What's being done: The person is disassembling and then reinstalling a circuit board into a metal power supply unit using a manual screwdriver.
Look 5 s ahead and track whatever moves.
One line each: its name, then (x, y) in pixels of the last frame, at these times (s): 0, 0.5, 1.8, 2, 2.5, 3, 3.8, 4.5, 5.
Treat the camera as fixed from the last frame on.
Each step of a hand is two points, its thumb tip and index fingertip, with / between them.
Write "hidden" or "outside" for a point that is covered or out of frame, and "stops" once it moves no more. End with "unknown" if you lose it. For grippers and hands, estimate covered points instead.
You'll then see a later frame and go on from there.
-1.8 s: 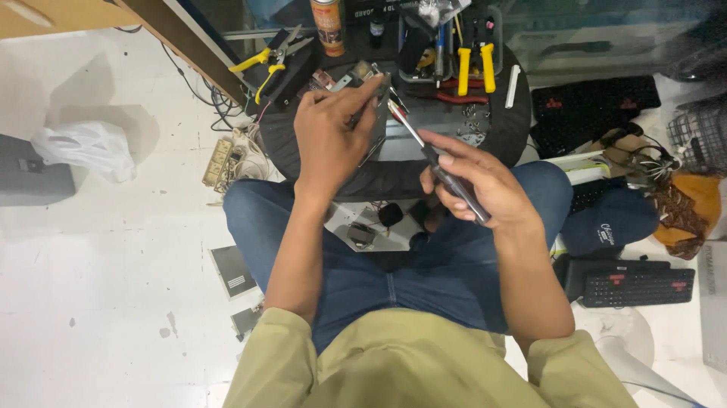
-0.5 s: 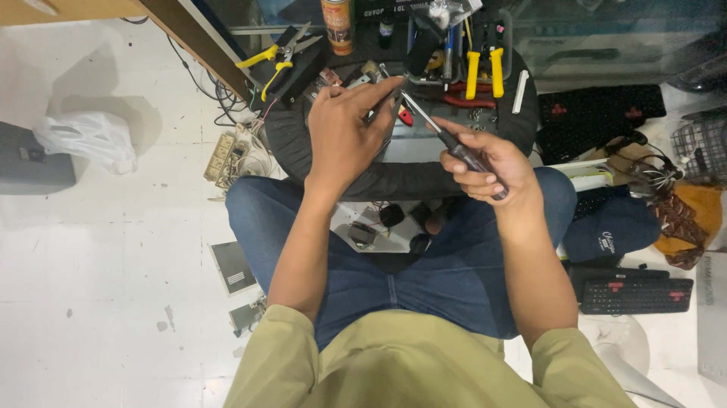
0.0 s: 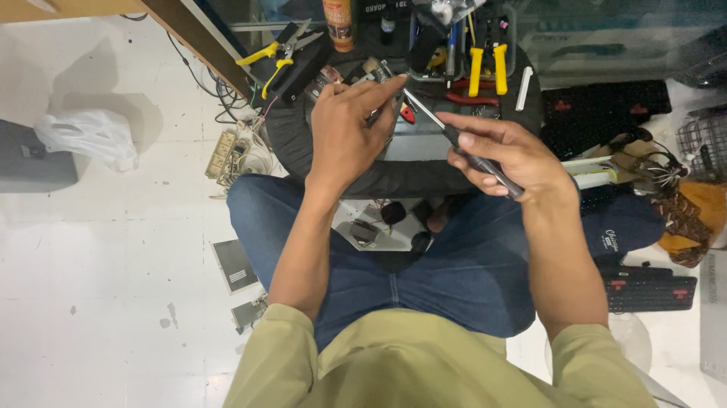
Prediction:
dark-handled screwdriver: (460, 142) (460, 131) (472, 122) (472, 125) (470, 125) stops
metal power supply unit with circuit board: (375, 97) (374, 94) (367, 92) (368, 86) (370, 90) (369, 88) (370, 89) (357, 96) (356, 96)
left hand: (389, 100)/(406, 77) (392, 98)/(399, 71) (384, 93)/(387, 72) (388, 92)/(389, 71) (389, 96)/(393, 76) stops
right hand: (462, 145)/(437, 115) (444, 152)/(462, 90) (523, 153)/(532, 145) (568, 151)/(527, 124) (507, 147)/(518, 126) (484, 150)/(509, 153) (466, 149)/(492, 130) (461, 144)/(490, 125) (457, 150)/(490, 111)

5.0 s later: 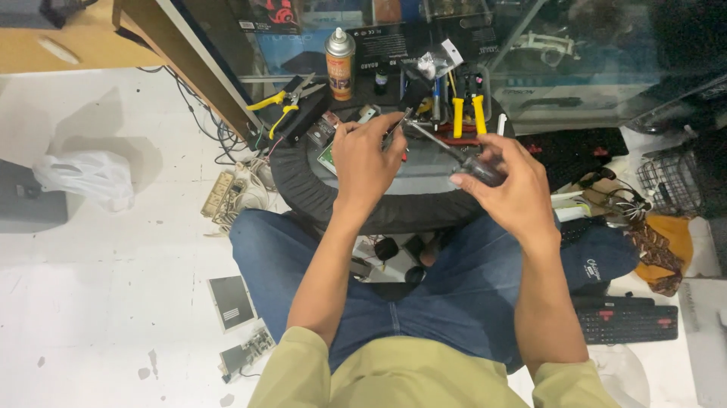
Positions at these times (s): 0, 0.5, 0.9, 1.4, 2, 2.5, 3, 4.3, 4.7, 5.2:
dark-handled screwdriver: (460, 158) (457, 151) (438, 138) (442, 135) (515, 157) (532, 180) (536, 191) (422, 226) (333, 248) (298, 238)
metal power supply unit with circuit board: (366, 134) (366, 133) (369, 133) (364, 135) (370, 135) (375, 131) (379, 141) (360, 144) stops
left hand: (398, 130)/(402, 117) (399, 128)/(404, 114) (401, 126)/(406, 112) (400, 124)/(406, 111) (402, 125)/(407, 113) (400, 129)/(404, 114) (395, 144)/(407, 112) (356, 230)/(358, 226) (314, 238)/(328, 238) (295, 234)/(294, 225)
right hand: (454, 178)/(481, 145) (470, 158)/(466, 151) (443, 138)/(430, 139) (422, 131)/(414, 123) (416, 120)/(414, 118) (473, 163)/(478, 168) (472, 159)/(480, 167) (424, 233)/(412, 217) (395, 252)/(402, 259) (349, 192)/(354, 194)

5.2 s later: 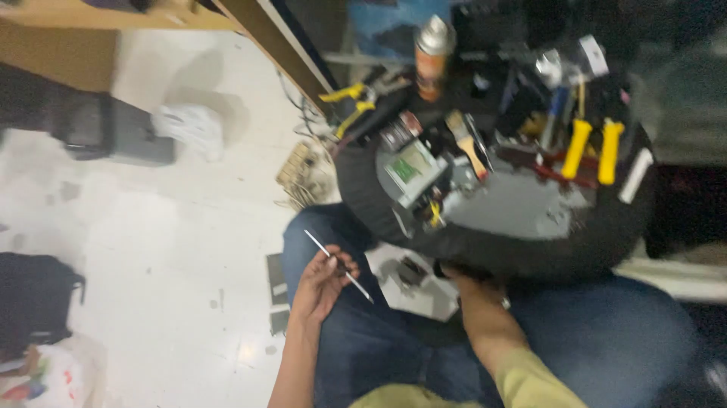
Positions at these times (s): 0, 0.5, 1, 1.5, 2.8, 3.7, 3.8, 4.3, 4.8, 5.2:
dark-handled screwdriver: (338, 266) (331, 254) (329, 253) (350, 226) (431, 301) (484, 336) (503, 327) (493, 280) stops
left hand: (336, 262)/(338, 249) (327, 249)/(330, 241) (327, 249)/(329, 243) (358, 226)/(365, 220) (411, 278)/(441, 278) (439, 300)/(435, 288) (397, 277)/(389, 262) (414, 239)/(421, 220) stops
right hand: (413, 206)/(419, 206) (336, 163)/(343, 164) (359, 170)/(367, 173) (427, 264)/(436, 269) (443, 305)/(441, 293) (493, 349)/(479, 309) (516, 343)/(499, 303) (506, 296)/(490, 259) (505, 298)/(487, 263) (511, 295)/(485, 258)

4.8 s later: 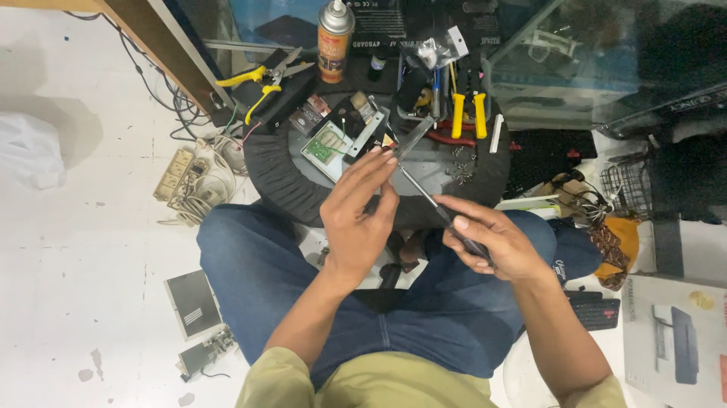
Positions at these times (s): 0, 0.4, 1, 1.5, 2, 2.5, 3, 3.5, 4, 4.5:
dark-handled screwdriver: (445, 213) (448, 213) (447, 214) (450, 199) (457, 206) (468, 211) (462, 205) (459, 204) (480, 207) (478, 202)
right hand: (460, 222)/(438, 198) (466, 216)/(437, 193) (464, 220)/(436, 196) (458, 223)/(447, 194) (465, 225)/(471, 201) (502, 222)/(506, 202) (505, 208)/(495, 206) (540, 222)/(498, 201) (533, 211)/(509, 193) (480, 224)/(506, 211)

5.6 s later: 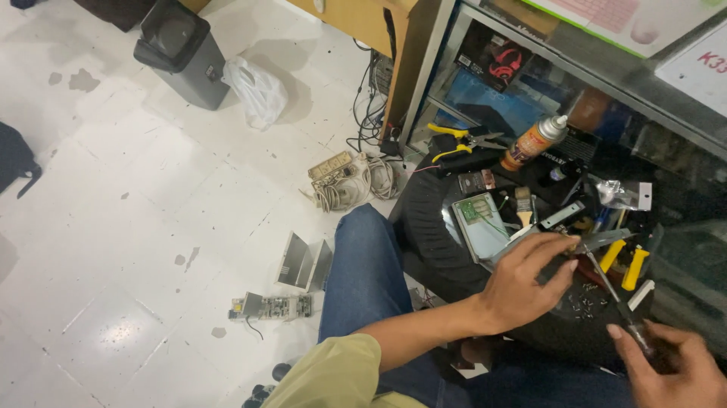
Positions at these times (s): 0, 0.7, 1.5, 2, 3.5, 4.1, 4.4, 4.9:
dark-handled screwdriver: (625, 312) (618, 326) (593, 317) (611, 322) (611, 325) (614, 318) (612, 317) (618, 313)
metal power supply unit with circuit board: (528, 232) (528, 230) (536, 222) (538, 221) (543, 222) stops
left hand: (573, 263)/(576, 237) (602, 291)/(600, 293) (564, 252)/(573, 237) (566, 253)/(573, 248) (567, 254)/(579, 248) (568, 254)/(579, 248) (569, 254)/(580, 248) (565, 255)/(578, 241)
right hand: (614, 329)/(646, 329) (686, 365)/(657, 331) (640, 356)/(610, 332) (613, 354)/(636, 346) (612, 350)/(640, 346) (613, 335)/(641, 335) (618, 336)/(630, 328) (618, 328)/(621, 310)

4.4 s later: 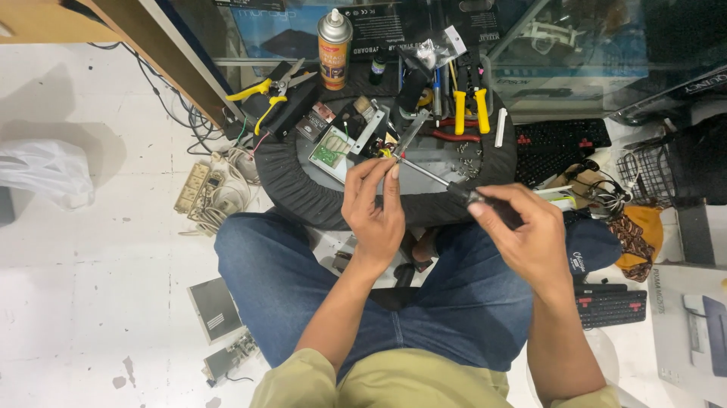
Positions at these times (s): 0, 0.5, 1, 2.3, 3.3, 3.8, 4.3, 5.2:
dark-handled screwdriver: (461, 192) (459, 189) (462, 183) (460, 193) (461, 193) (460, 193) (459, 189) (477, 208)
metal power supply unit with circuit board: (366, 141) (366, 139) (365, 139) (384, 151) (386, 151) (385, 152) (385, 149) (381, 144)
left hand: (390, 166)/(393, 156) (390, 168)/(388, 150) (389, 169)/(390, 144) (370, 162)/(411, 163) (371, 160)/(414, 161) (370, 162)/(414, 158) (371, 161)/(412, 163) (397, 199)/(380, 180)
right hand: (473, 205)/(477, 192) (465, 203)/(461, 183) (466, 196)/(469, 179) (478, 209)/(470, 188) (473, 203)/(478, 194) (468, 205)/(479, 192) (465, 201)/(472, 181) (472, 224)/(482, 201)

